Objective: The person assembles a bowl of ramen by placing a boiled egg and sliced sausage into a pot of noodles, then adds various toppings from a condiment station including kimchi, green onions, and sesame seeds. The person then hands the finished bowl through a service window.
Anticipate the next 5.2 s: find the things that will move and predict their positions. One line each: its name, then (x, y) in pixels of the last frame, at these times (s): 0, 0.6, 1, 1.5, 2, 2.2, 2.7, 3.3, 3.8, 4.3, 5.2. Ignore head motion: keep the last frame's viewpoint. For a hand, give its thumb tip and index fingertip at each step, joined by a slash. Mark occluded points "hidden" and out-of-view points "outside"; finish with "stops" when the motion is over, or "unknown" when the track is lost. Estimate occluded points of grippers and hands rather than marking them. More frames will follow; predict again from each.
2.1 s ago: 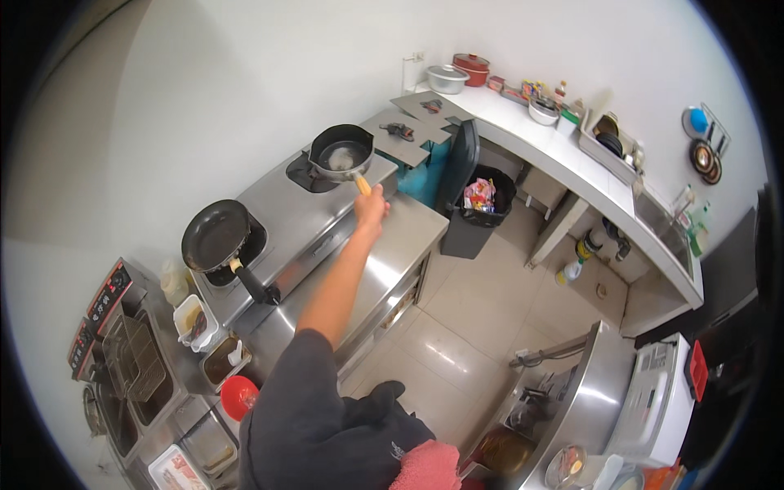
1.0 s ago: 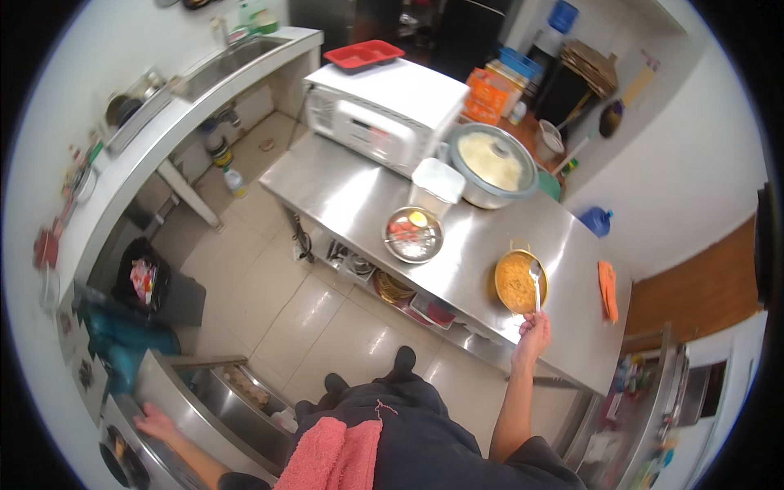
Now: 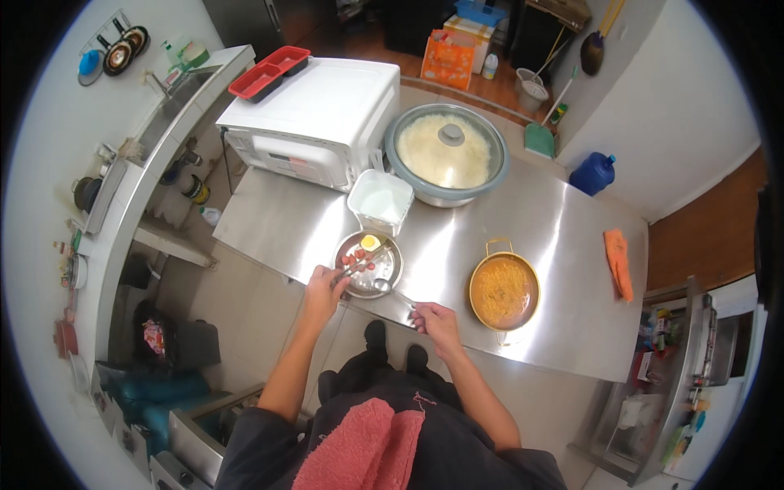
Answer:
metal spoon: (394, 293) (335, 258) (467, 273) stops
long metal tongs: (359, 262) (384, 269) (403, 261) (421, 273) (474, 281) (501, 292) (522, 313) (514, 288) (497, 287) (520, 313) (508, 304)
round steel plate: (369, 265) (369, 265) (364, 263) (389, 274) (435, 278) (443, 280) (429, 280) (446, 283) (454, 288) (429, 278) (423, 282)
boiled egg half: (370, 243) (370, 243) (370, 243) (396, 254) (446, 264) (475, 271) (499, 309) (506, 303) stops
sausage slice: hidden hidden hidden hidden hidden hidden hidden hidden (466, 282) (488, 314) (488, 314)
left hand: (347, 283)/(339, 274) (377, 304)/(373, 295) (346, 285)/(336, 274) (359, 290)/(355, 275) (396, 285)/(393, 268) (403, 285)/(400, 267) (388, 286)/(386, 270) (404, 288)/(402, 271) (411, 290)/(410, 272) (387, 282)/(385, 265) (384, 285)/(381, 269)
right hand: (418, 307)/(412, 309) (388, 286)/(381, 287) (410, 284)/(413, 279) (440, 282)/(446, 288) (492, 296)/(487, 300) (519, 309)/(510, 313) (544, 317)/(542, 320) (535, 304)/(536, 298) (516, 301)/(517, 291) (533, 325)/(534, 318) (525, 316)/(526, 312)

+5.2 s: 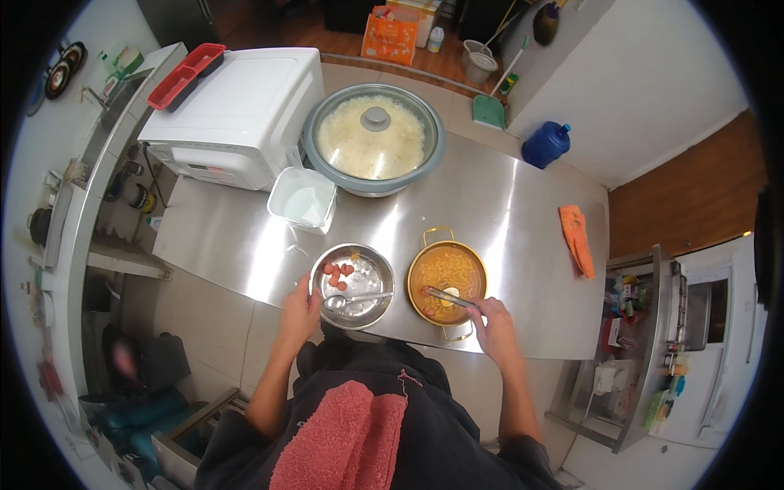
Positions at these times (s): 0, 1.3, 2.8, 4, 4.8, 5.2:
long metal tongs: (451, 298) (445, 285) (401, 283) (392, 292) (473, 256) (397, 281)
round steel plate: (352, 287) (363, 287) (371, 292) (375, 290) (365, 288) (382, 294)
left hand: (316, 290)/(312, 272) (325, 291)/(322, 274) (334, 292)/(331, 274) (336, 290)/(334, 271) (328, 290)/(325, 270) (343, 292)/(342, 274)
right hand: (471, 309)/(473, 303) (465, 298)/(467, 288) (427, 298)/(427, 282) (416, 304)/(417, 288) (485, 274)/(488, 265) (418, 296)/(420, 284)

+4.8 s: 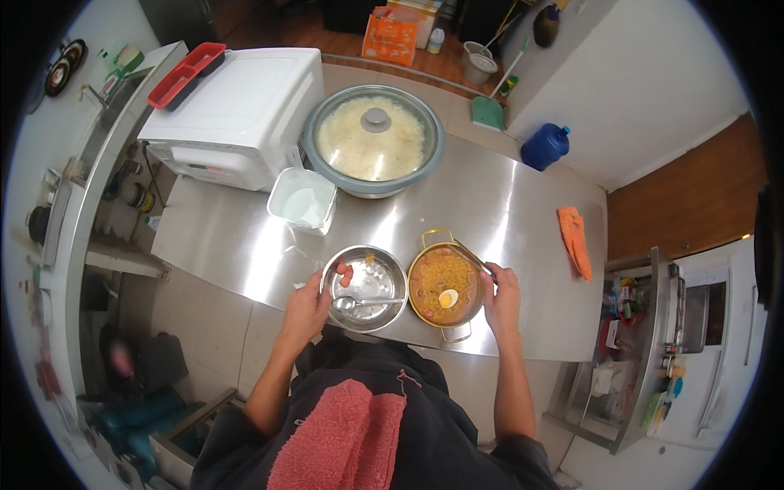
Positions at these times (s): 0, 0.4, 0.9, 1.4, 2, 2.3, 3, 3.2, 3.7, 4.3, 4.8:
long metal tongs: (472, 257) (396, 282) (456, 268) (492, 269) (396, 290) (427, 285) (442, 282) (489, 288) (417, 285) (395, 290) (487, 306)
round steel plate: (364, 289) (381, 295) (374, 290) (367, 289) (381, 293) (376, 292) (376, 290) (368, 286) (385, 295) (387, 300) (361, 287)
sausage slice: hidden (365, 274) (428, 257) (445, 254) (445, 254) (445, 254) (445, 254) (445, 254) hidden hidden hidden
sausage slice: (344, 282) (344, 282) (344, 282) (344, 282) (344, 282) (403, 277) (412, 267) (428, 261) stops
sausage slice: (341, 268) (341, 268) (341, 268) (341, 268) (341, 268) (341, 268) (341, 268) (341, 268) (341, 268) (368, 281) (470, 291)
left hand: (327, 290)/(324, 271) (342, 292)/(341, 274) (335, 291)/(333, 271) (330, 290)/(327, 272) (342, 292)/(341, 274) (338, 293)/(341, 269) (339, 288)/(337, 270) (330, 286)/(334, 266) (348, 291)/(347, 272) (350, 296)/(350, 276) (324, 289)/(320, 270)
right hand: (484, 276)/(486, 266) (417, 297)/(418, 285) (477, 283)/(476, 277) (506, 282)/(506, 279) (422, 305)/(421, 291) (445, 299)/(445, 288) (460, 299)/(463, 288) (501, 304)/(504, 296) (443, 303)/(445, 288) (418, 308)/(419, 294) (504, 322)/(503, 317)

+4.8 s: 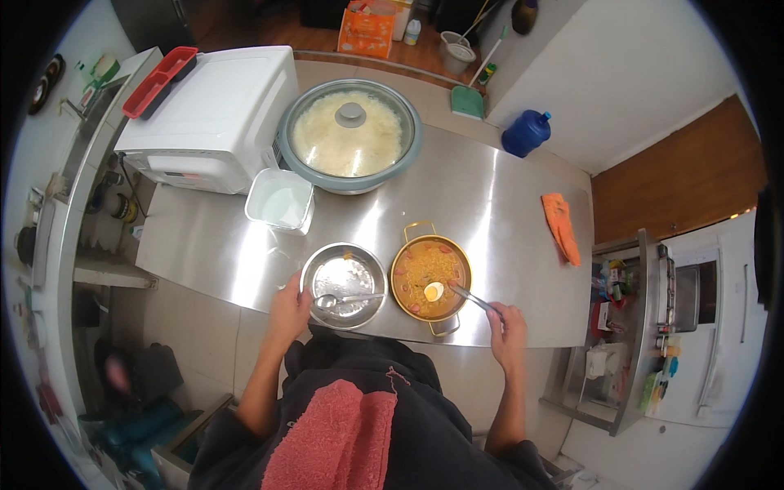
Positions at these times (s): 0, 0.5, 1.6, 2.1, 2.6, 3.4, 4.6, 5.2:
long metal tongs: (473, 298) (478, 295) (485, 293) (435, 263) (444, 253) (424, 275) (277, 274) (277, 274)
round steel plate: (343, 285) (339, 279) (337, 272) (337, 272) (337, 272) (337, 272) (295, 278) (277, 268)
left hand: (306, 289)/(302, 271) (305, 285)/(301, 270) (293, 284)/(282, 269) (293, 283)/(281, 267) (289, 287)/(277, 273) (299, 288)/(289, 275) (267, 292)/(263, 273) (262, 258)/(257, 243)
right hand: (491, 313)/(490, 307) (488, 311)/(490, 304) (497, 304)/(498, 301) (452, 278)/(455, 271) (458, 265)/(462, 257) (444, 289)/(448, 276) (436, 344)/(434, 345) (461, 325)/(457, 323)

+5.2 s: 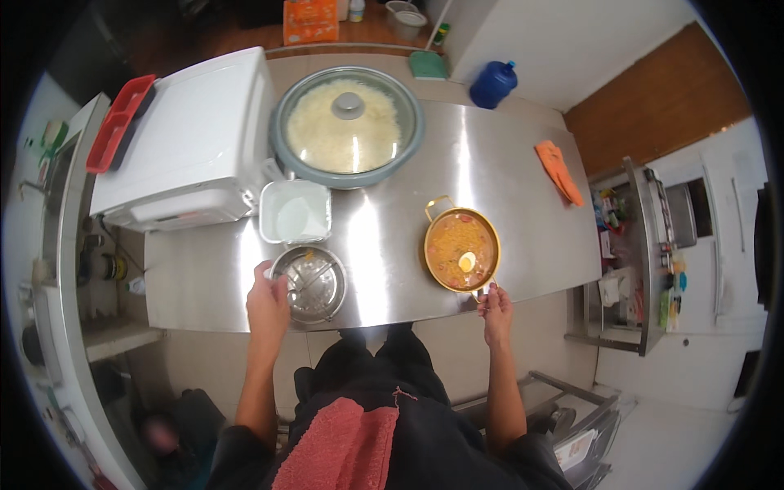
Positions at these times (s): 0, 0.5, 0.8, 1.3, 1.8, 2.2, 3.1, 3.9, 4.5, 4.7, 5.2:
gold two-handled pot of noodles: (462, 250) (460, 252) (462, 253) (453, 253) (531, 269) (610, 266) (661, 232) stops
left hand: (288, 279)/(278, 265) (440, 311)/(433, 314) (440, 308)/(441, 310) (401, 285)/(399, 278) (471, 275)/(463, 267) (568, 247)/(565, 243) (643, 213)/(641, 212) (646, 210)/(644, 212) (640, 196)/(638, 198) stops
right hand: (494, 288)/(488, 286) (478, 293)/(475, 298) (485, 210)/(487, 202) (480, 219)/(472, 221) (545, 256)/(535, 255) (610, 277)/(603, 274) (659, 254)/(655, 252) (663, 251)/(663, 252) (665, 248)/(666, 247) stops

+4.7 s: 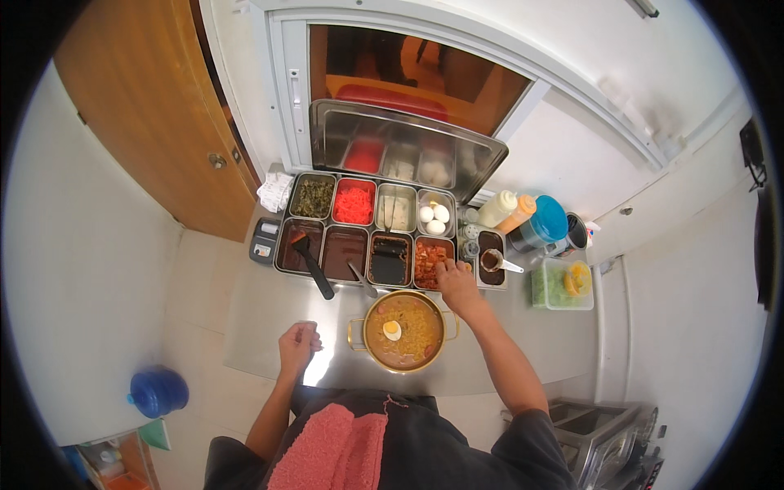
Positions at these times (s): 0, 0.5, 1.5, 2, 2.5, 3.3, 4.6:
small metal serving tongs: (435, 272) (436, 255) (477, 260) (434, 336) (435, 331) (436, 337) (454, 256)
clump of kimchi: hidden hidden (460, 246) (415, 335) (414, 324) stops
right hand: (446, 281)/(443, 271) (442, 265)/(443, 258) (493, 275)/(490, 264) (455, 344)/(451, 334) (450, 339)/(449, 323) (456, 345)/(456, 331) (470, 267)/(469, 263)

